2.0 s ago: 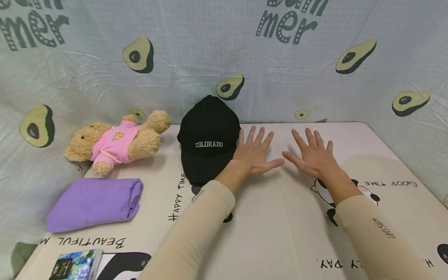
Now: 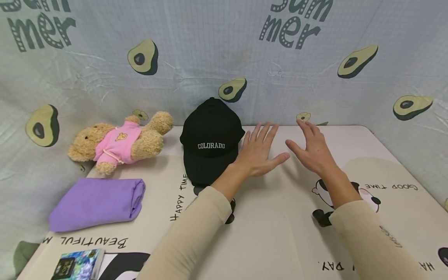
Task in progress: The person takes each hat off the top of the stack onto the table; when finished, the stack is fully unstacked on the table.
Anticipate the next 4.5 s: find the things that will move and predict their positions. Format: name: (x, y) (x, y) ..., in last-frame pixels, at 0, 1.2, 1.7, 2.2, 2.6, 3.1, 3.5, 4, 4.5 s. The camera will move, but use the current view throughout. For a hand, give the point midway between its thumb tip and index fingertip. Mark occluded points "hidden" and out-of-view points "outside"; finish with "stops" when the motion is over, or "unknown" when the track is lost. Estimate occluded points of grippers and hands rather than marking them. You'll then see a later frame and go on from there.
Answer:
left hand: (280, 139) (264, 126) (259, 123) unknown
right hand: (290, 130) (285, 129) (280, 128) unknown

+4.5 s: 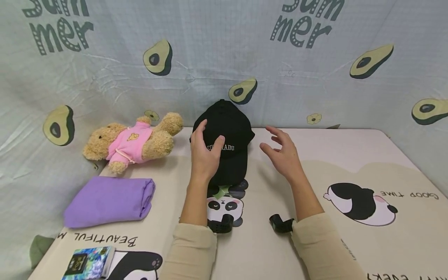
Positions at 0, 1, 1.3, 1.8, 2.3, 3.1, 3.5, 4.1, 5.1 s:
left hand: (211, 128) (197, 137) (194, 142) (195, 149) (197, 151) (197, 152) (197, 151) (197, 150) (198, 147)
right hand: (262, 136) (254, 135) (250, 136) (245, 139) (243, 140) (241, 140) (241, 140) (241, 138) (243, 134)

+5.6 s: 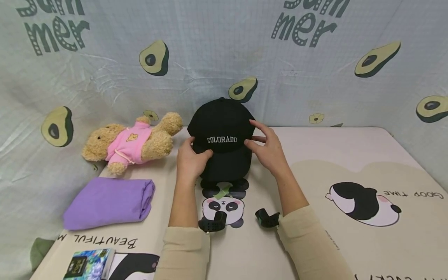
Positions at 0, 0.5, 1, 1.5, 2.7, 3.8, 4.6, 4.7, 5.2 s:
black COLORADO baseball cap: (223, 137) (224, 136) (228, 135) (234, 133) (244, 129) (254, 128) (260, 128) (262, 127) (270, 128)
left hand: (198, 144) (200, 142) (203, 140) (210, 139) (218, 135) (227, 134) (233, 134) (234, 134) (243, 135)
right hand: (245, 131) (247, 130) (251, 128) (257, 125) (268, 120) (279, 119) (285, 118) (286, 118) (296, 119)

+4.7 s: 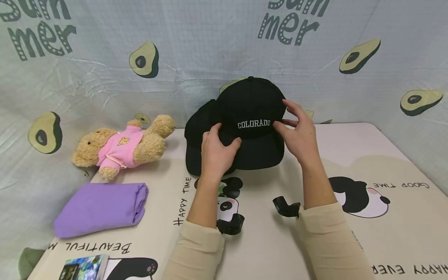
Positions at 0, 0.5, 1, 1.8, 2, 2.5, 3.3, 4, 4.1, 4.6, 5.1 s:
black COLORADO baseball cap: (253, 122) (261, 123) (268, 125) (279, 128) (282, 129) (289, 131) (297, 134) (308, 136) (309, 135) (313, 137) (315, 140)
left hand: (226, 130) (235, 131) (243, 133) (254, 137) (257, 137) (264, 139) (274, 142) (284, 143) (285, 144) (288, 146) unknown
right hand: (276, 111) (285, 112) (292, 114) (303, 119) (306, 119) (312, 120) (320, 123) (331, 125) (332, 125) (335, 127) (338, 130)

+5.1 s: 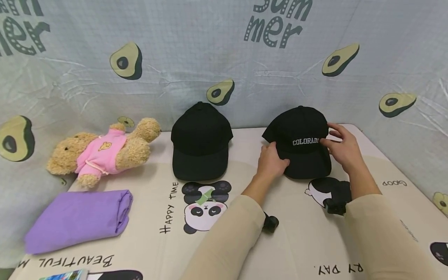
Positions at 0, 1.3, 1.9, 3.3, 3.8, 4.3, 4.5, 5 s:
black COLORADO baseball cap: (301, 141) (309, 144) (312, 143) (308, 142) (309, 143) (311, 142) (311, 142) (314, 141)
right hand: (322, 130) (330, 132) (331, 133) (315, 129) (311, 135) (314, 136) (315, 136) (319, 135)

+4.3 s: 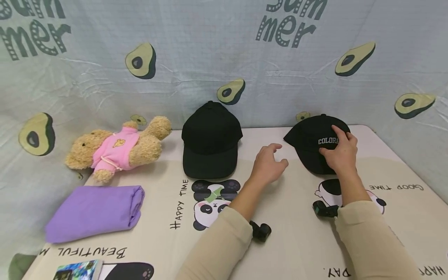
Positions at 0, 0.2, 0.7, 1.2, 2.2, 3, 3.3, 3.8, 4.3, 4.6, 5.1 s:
black COLORADO baseball cap: (322, 143) (323, 143) (326, 142) (328, 141) (331, 141) (337, 141) (341, 140) (348, 140) stops
left hand: (280, 153) (276, 151) (264, 148) (253, 143) (220, 134) (195, 139) (192, 143) (185, 147) (187, 151) stops
right hand: (326, 137) (327, 137) (331, 136) (334, 135) (339, 135) (345, 135) (349, 135) (358, 135) (360, 136) (362, 135) (361, 129)

